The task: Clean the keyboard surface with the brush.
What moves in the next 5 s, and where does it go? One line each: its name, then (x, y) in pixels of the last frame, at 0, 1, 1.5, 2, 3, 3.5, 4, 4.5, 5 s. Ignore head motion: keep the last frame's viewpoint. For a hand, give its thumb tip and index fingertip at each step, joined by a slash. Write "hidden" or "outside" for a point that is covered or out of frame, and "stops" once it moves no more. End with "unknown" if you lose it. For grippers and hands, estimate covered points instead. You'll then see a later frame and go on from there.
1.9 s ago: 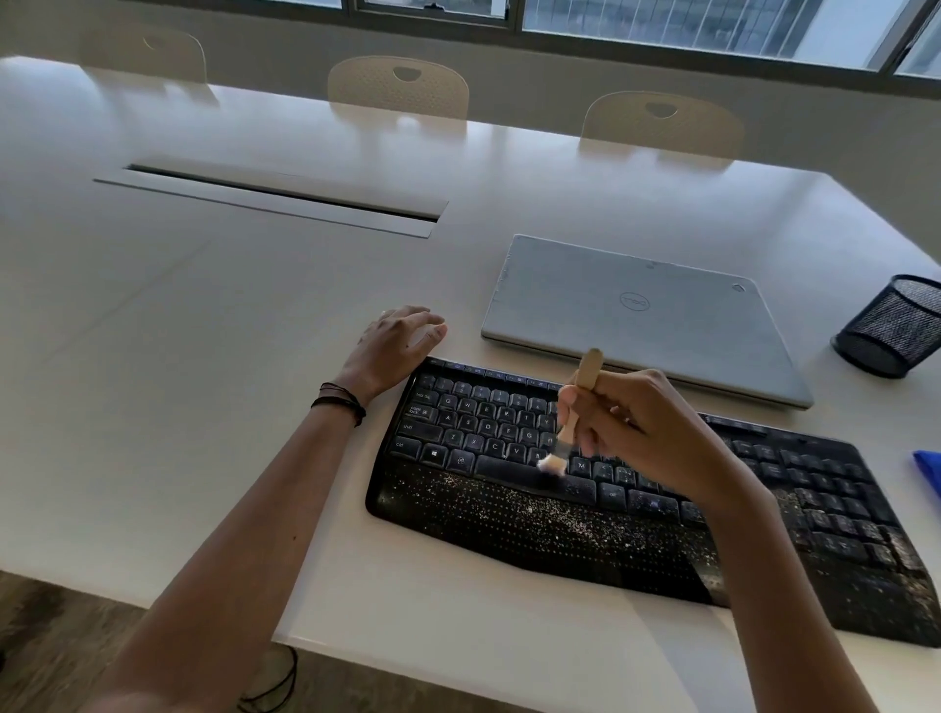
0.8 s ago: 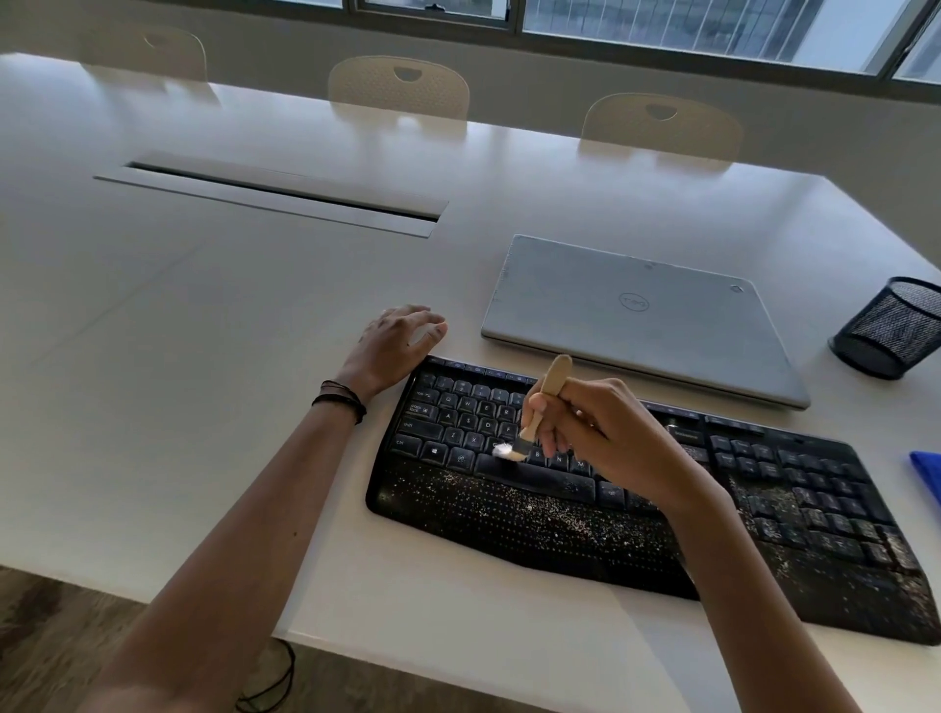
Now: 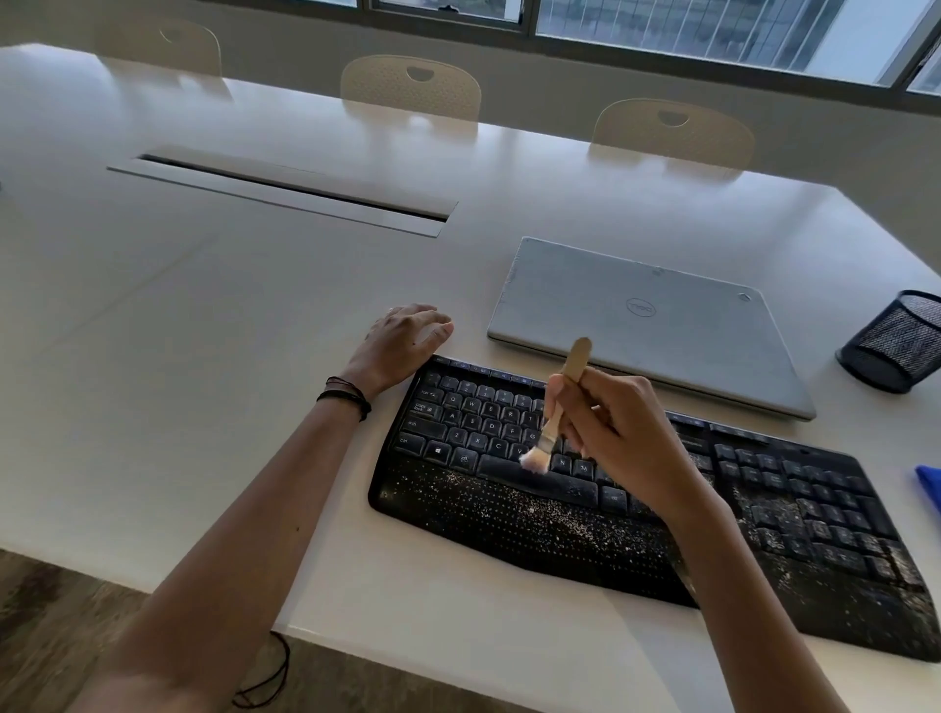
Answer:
small wooden-handled brush: (559, 407) (607, 422) (614, 420) (612, 407) (617, 390) (675, 414) (677, 424) (671, 431) (672, 420)
right hand: (549, 383)/(541, 409) (588, 393)/(593, 425) (601, 384)/(598, 421) (607, 383)/(598, 411) (613, 389)/(599, 391) (662, 388)/(651, 413) (667, 390)/(656, 424) (671, 398)/(649, 428) (664, 400)/(654, 423)

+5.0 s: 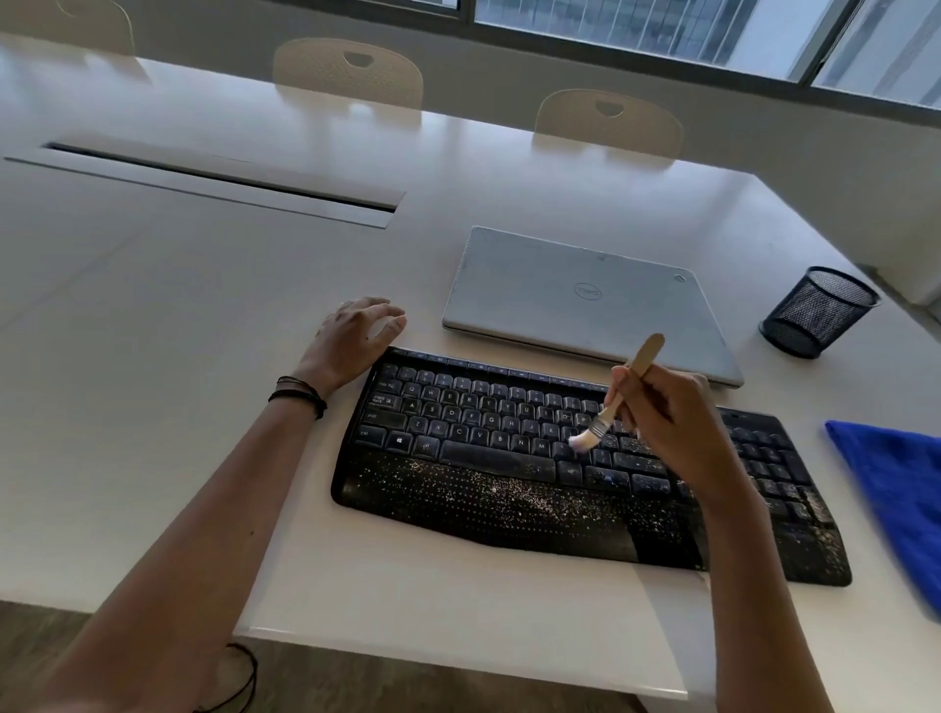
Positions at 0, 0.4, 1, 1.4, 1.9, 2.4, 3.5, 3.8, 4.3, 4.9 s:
small wooden-handled brush: (619, 394) (595, 388) (633, 393) (627, 383) (635, 374) (665, 396) (700, 412) (670, 393) (712, 398) (704, 394)
right hand: (611, 376)/(604, 398) (590, 380)/(580, 383) (625, 367)/(620, 395) (621, 371)/(613, 383) (632, 369)/(617, 370) (654, 375)/(643, 400) (693, 378)/(679, 414) (667, 386)/(646, 390) (711, 371)/(692, 396) (704, 369)/(682, 388)

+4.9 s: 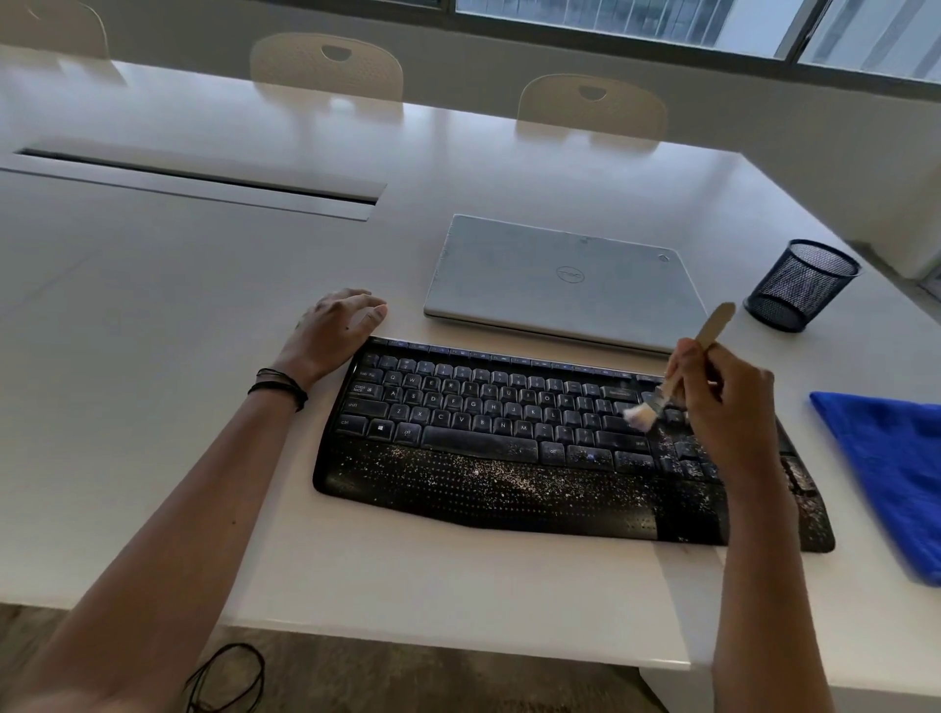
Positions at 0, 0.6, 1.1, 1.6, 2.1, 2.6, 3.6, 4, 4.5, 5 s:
small wooden-handled brush: (682, 368) (658, 369) (651, 369) (547, 365) (548, 372) (550, 379) (545, 374) (527, 383) (531, 364) (495, 382)
right hand: (680, 343)/(661, 364) (657, 353)/(640, 357) (642, 353)/(630, 367) (539, 358)/(528, 362) (538, 360)/(532, 385) (538, 365)/(533, 385) (539, 358)/(522, 377) (517, 376)/(508, 390) (523, 362)/(506, 363) (484, 375)/(476, 380)

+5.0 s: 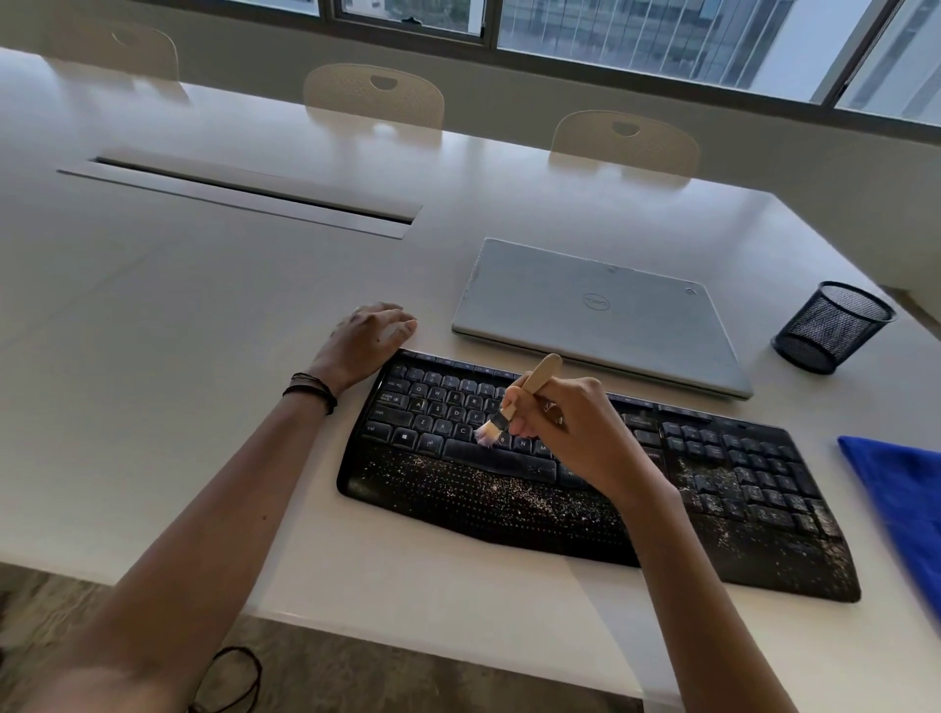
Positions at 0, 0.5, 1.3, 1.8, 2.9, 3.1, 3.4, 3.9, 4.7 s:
small wooden-handled brush: (519, 400) (509, 392) (480, 409) (492, 387) (476, 420) (455, 407) (417, 416) (410, 415) (428, 437)
right hand: (509, 393)/(501, 397) (502, 392)/(487, 393) (473, 408)/(466, 411) (493, 379)/(468, 384) (467, 396)/(468, 430) (443, 398)/(437, 422) (407, 417)/(388, 415) (396, 409)/(416, 434) (396, 416)/(418, 451)

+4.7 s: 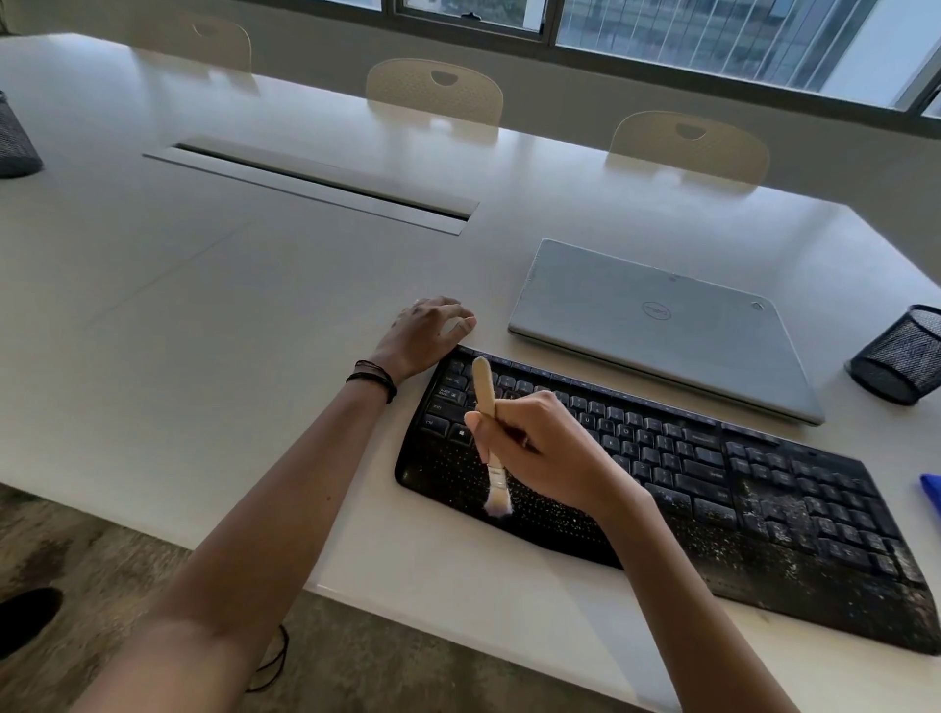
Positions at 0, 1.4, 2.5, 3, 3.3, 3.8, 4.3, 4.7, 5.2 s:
small wooden-handled brush: (491, 437) (446, 432) (512, 428) (544, 454) (521, 446) (525, 442) (534, 435) (554, 443) (560, 460)
right hand: (462, 412)/(479, 449) (434, 430)/(427, 442) (494, 420)/(491, 450) (515, 437)/(519, 474) (507, 449)/(489, 459) (516, 447)/(491, 447) (520, 439)/(498, 444) (530, 432)/(530, 466) (537, 450)/(540, 481)

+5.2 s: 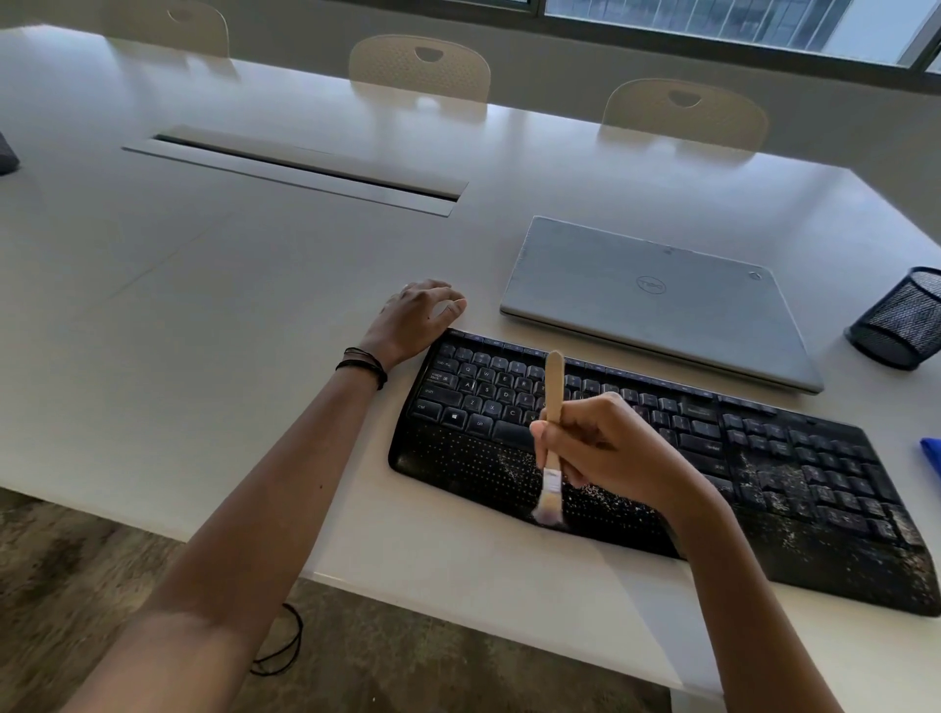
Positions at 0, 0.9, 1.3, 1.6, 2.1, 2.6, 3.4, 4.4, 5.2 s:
small wooden-handled brush: (553, 440) (562, 408) (570, 405) (584, 415) (582, 420) (577, 416) (572, 443) (562, 443) (581, 430)
right hand: (529, 430)/(533, 461) (547, 411)/(519, 411) (546, 408)/(534, 424) (558, 407)/(553, 436) (563, 416)/(552, 440) (553, 417)/(540, 438) (549, 435)/(548, 466) (534, 443)/(537, 469) (553, 430)/(555, 450)

